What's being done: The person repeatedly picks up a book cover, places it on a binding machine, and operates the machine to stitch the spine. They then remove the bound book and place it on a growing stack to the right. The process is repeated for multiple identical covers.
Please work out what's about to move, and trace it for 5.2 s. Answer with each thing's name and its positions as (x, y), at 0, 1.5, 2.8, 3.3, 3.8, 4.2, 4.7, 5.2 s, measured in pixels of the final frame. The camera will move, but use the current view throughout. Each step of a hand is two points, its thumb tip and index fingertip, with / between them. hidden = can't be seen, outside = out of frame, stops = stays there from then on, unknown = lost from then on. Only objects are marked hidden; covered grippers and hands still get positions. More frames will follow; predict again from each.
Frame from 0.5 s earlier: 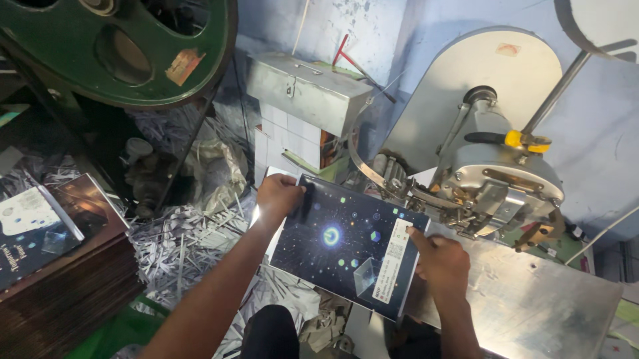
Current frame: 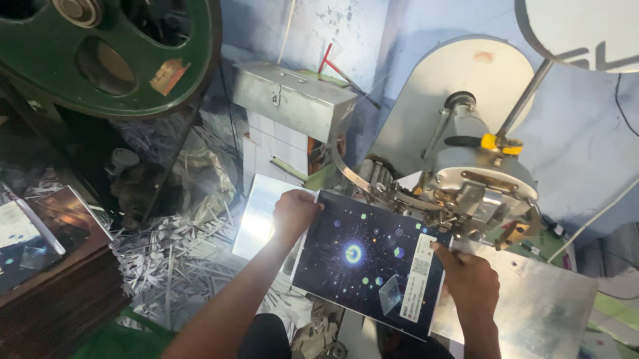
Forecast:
dark book with space-themed cover: (369, 262) (390, 272) (429, 284) (429, 284) (436, 287) (457, 295) (470, 297) (480, 301)
left hand: (322, 208)/(312, 202) (337, 219)/(343, 208) (372, 234)/(380, 218) (371, 236)/(382, 218) (376, 238)/(388, 220) (393, 247)/(406, 228) (406, 249)/(416, 234) (415, 252)/(425, 236)
right hand: (435, 247)/(444, 268) (458, 263)/(468, 236) (501, 275)/(510, 250) (500, 275)/(512, 251) (489, 266)/(508, 245) (454, 257)/(460, 236) (463, 256)/(470, 233) (473, 260)/(480, 238)

